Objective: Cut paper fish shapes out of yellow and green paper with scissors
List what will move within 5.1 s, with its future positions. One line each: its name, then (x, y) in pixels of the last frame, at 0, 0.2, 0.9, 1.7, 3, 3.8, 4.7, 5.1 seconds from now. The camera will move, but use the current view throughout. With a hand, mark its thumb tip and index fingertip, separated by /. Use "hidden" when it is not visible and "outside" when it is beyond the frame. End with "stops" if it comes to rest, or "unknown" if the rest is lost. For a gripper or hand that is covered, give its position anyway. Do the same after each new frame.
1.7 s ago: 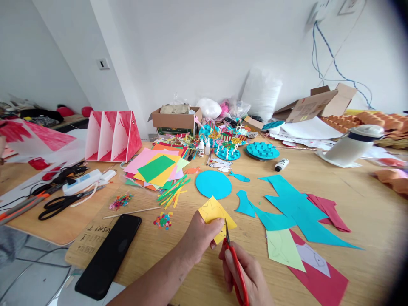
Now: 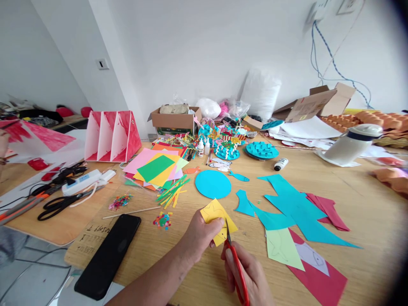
yellow paper with fish drawing: (218, 214) (219, 214) (217, 214) (219, 217) (219, 217) (220, 220) (221, 221) (222, 222)
red-handled scissors: (235, 259) (235, 259) (234, 260) (235, 263) (236, 264) (237, 265) (240, 269) (240, 269)
left hand: (225, 221)/(223, 224) (226, 221)/(222, 224) (225, 220)/(222, 224) (225, 225)/(226, 227) (226, 223)/(225, 226) (230, 226)/(231, 228) (232, 227)/(229, 231) (232, 229)/(231, 231)
right hand: (225, 246)/(227, 268) (224, 248)/(228, 270) (224, 248)/(230, 273) (225, 250)/(224, 269) (226, 252)/(231, 275) stops

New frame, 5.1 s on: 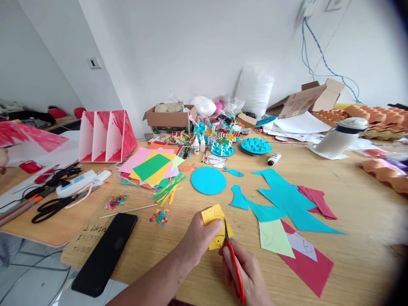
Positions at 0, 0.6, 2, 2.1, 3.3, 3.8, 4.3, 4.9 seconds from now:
yellow paper with fish drawing: (215, 216) (216, 216) (216, 229) (215, 230) (214, 235) (215, 235) (212, 236) (212, 236)
red-handled scissors: (233, 259) (233, 258) (235, 261) (235, 261) (237, 266) (238, 265) (238, 268) (239, 269)
left hand: (225, 221)/(224, 224) (223, 221)/(224, 225) (226, 224)/(227, 227) (225, 224)/(225, 228) (225, 231)/(230, 234) (224, 232)/(229, 234) (220, 232)/(220, 232) (216, 236)/(218, 234)
right hand: (222, 244)/(225, 266) (222, 244)/(226, 265) (224, 249)/(230, 270) (224, 249)/(230, 270) (224, 250)/(231, 276) (226, 252)/(234, 278) (224, 254)/(236, 277) (227, 258)/(239, 281)

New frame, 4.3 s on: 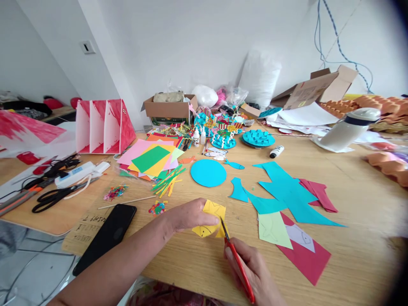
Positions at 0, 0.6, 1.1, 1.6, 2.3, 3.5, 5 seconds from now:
red-handled scissors: (236, 258) (237, 259) (239, 257) (239, 258) (239, 259) (240, 262) (240, 265)
left hand: (219, 224)/(219, 224) (215, 227)/(217, 226) (222, 223)/(222, 222) (222, 222)/(223, 219) (217, 224)/(223, 225) (220, 225)/(223, 225) (222, 229)/(228, 231)
right hand: (223, 245)/(234, 266) (225, 249)/(236, 270) (227, 246)/(238, 268) (227, 246)/(237, 267) (228, 249)/(239, 270) (229, 253)/(238, 273) (228, 256)/(238, 276)

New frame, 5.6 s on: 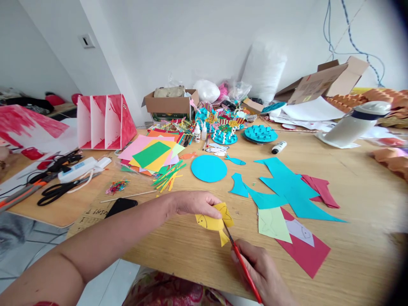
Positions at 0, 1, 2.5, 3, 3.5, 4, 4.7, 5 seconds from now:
yellow paper with fish drawing: (215, 222) (223, 220) (214, 208) (216, 210) (220, 212) (226, 216) (225, 218) (225, 219)
red-handled scissors: (240, 258) (246, 257) (226, 241) (226, 241) (226, 245) (229, 250) (229, 253) (229, 254)
left hand: (225, 223)/(229, 227) (229, 210)/(223, 207) (216, 198)/(211, 198) (215, 199)/(211, 199) (218, 202)/(213, 203) (222, 205)/(218, 207) (222, 205)/(215, 210) (224, 205)/(217, 211)
right hand: (230, 248)/(240, 268) (234, 242)/(235, 268) (213, 225)/(215, 244) (208, 227)/(204, 230) (213, 227)/(207, 237) (215, 228)/(214, 249) (216, 230)/(209, 241) (215, 231)/(210, 244)

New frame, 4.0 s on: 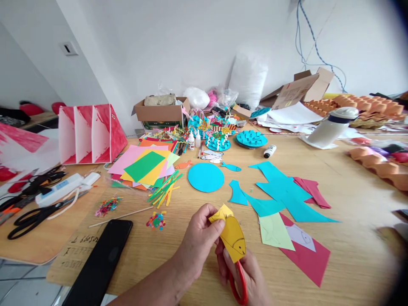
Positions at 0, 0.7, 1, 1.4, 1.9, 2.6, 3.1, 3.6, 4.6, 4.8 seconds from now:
yellow paper with fish drawing: (231, 234) (230, 236) (231, 237) (233, 238) (232, 240) (230, 241) stops
red-handled scissors: (238, 271) (238, 274) (238, 275) (239, 277) (240, 279) stops
left hand: (226, 222)/(222, 223) (226, 220)/(219, 227) (228, 221)/(221, 228) (230, 223)/(223, 229) (228, 225)/(221, 232) stops
right hand: (220, 247)/(221, 270) (222, 250)/(214, 261) (221, 250)/(216, 264) (224, 251)/(217, 265) (227, 253)/(220, 271) (223, 254)/(228, 276) (222, 256)/(229, 276) (223, 256)/(229, 278) (225, 253)/(227, 277) (225, 253)/(227, 277)

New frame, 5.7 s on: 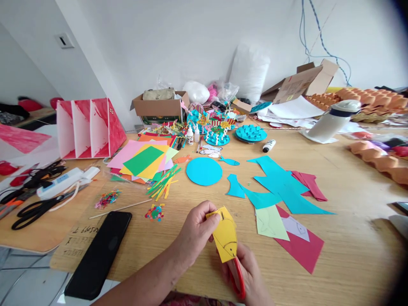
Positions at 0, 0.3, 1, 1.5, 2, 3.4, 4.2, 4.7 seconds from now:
yellow paper with fish drawing: (225, 233) (227, 232) (215, 230) (211, 230) (208, 230) (209, 235) (209, 233) (223, 227)
red-handled scissors: (237, 268) (241, 267) (247, 264) (250, 265) (249, 269) (250, 271) (247, 268) (245, 268)
left hand: (223, 214)/(217, 222) (224, 215)/(219, 219) (223, 220)/(217, 220) (216, 220)/(213, 223) (214, 220)/(210, 223) (220, 230)/(215, 230) (220, 227)/(214, 226) (224, 216)/(217, 213)
right hand: (223, 243)/(222, 265) (223, 243)/(222, 261) (230, 249)/(242, 273) (231, 255)/(250, 280) (232, 261)/(254, 284) (229, 266)/(254, 285) (228, 262)/(252, 281) (229, 248)/(228, 267)

